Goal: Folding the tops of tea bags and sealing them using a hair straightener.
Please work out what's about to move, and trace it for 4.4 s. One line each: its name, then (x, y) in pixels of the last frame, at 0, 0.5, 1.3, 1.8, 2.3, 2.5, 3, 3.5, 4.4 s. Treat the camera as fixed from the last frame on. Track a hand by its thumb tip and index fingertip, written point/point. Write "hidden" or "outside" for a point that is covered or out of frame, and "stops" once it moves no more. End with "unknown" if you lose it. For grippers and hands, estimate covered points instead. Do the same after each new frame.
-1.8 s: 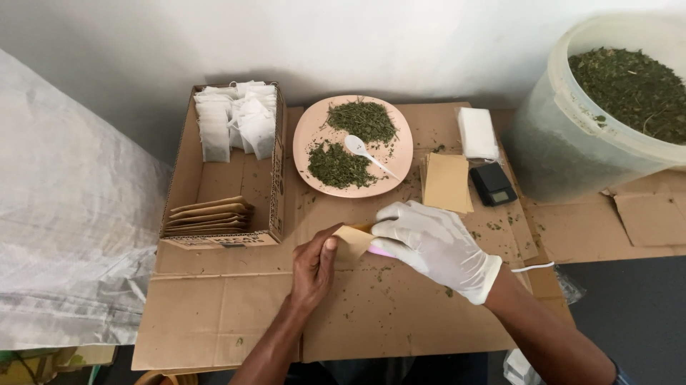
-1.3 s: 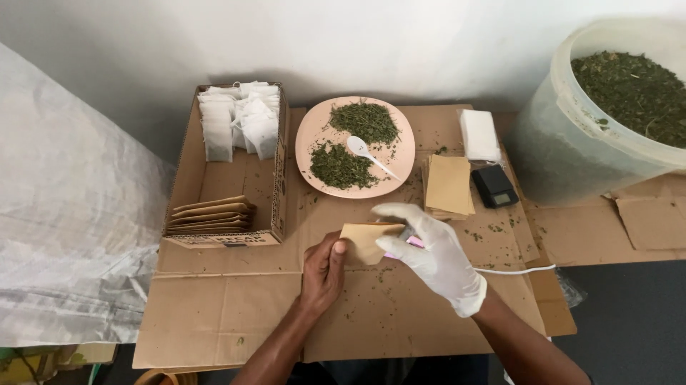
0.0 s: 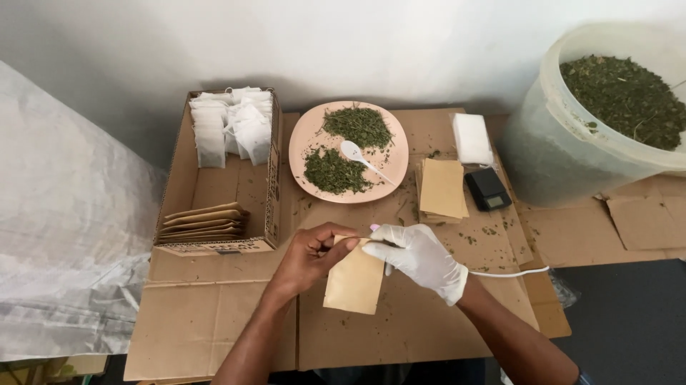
brown paper pouch: (355, 276) (357, 273) (352, 270) (354, 274) (355, 271) (360, 250) (353, 237) (350, 235) (364, 248)
pink hair straightener: (375, 229) (375, 229) (375, 229) (375, 229) (375, 229) (375, 229) (402, 252) (410, 243) (392, 233)
left hand: (351, 244)/(359, 235) (344, 242)/(346, 237) (339, 238)/(341, 236) (352, 246)/(351, 243) (352, 243)/(358, 237) (355, 250)/(361, 228) (340, 250)/(346, 229) (335, 248)/(343, 232) (352, 256)/(359, 242)
right hand: (366, 249)/(366, 249) (369, 248)/(367, 247) (367, 243)/(363, 239) (368, 247)/(364, 242) (365, 248)/(366, 250) (366, 237)/(367, 229) (393, 264)/(407, 223) (409, 258)/(407, 230) (398, 250)/(397, 225)

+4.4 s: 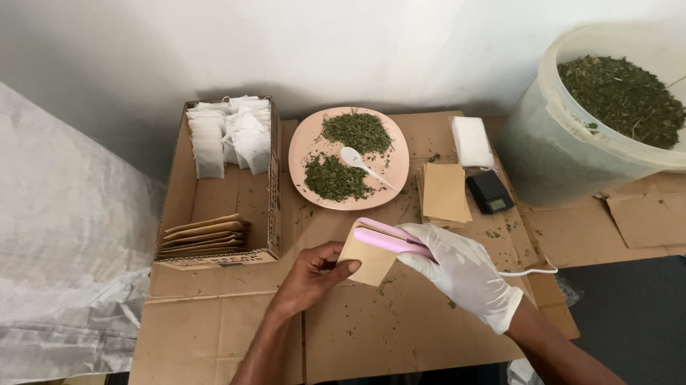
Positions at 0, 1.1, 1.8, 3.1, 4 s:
pink hair straightener: (397, 240) (376, 253) (376, 256) (381, 245) (384, 240)
left hand: (358, 265)/(364, 251) (356, 264)/(356, 236) (356, 264)/(356, 239) (356, 257)/(356, 234) (344, 243)/(353, 238)
right hand: (403, 257)/(402, 231) (383, 264)/(376, 239) (384, 265)/(376, 241) (392, 257)/(386, 235) (391, 251)/(390, 229)

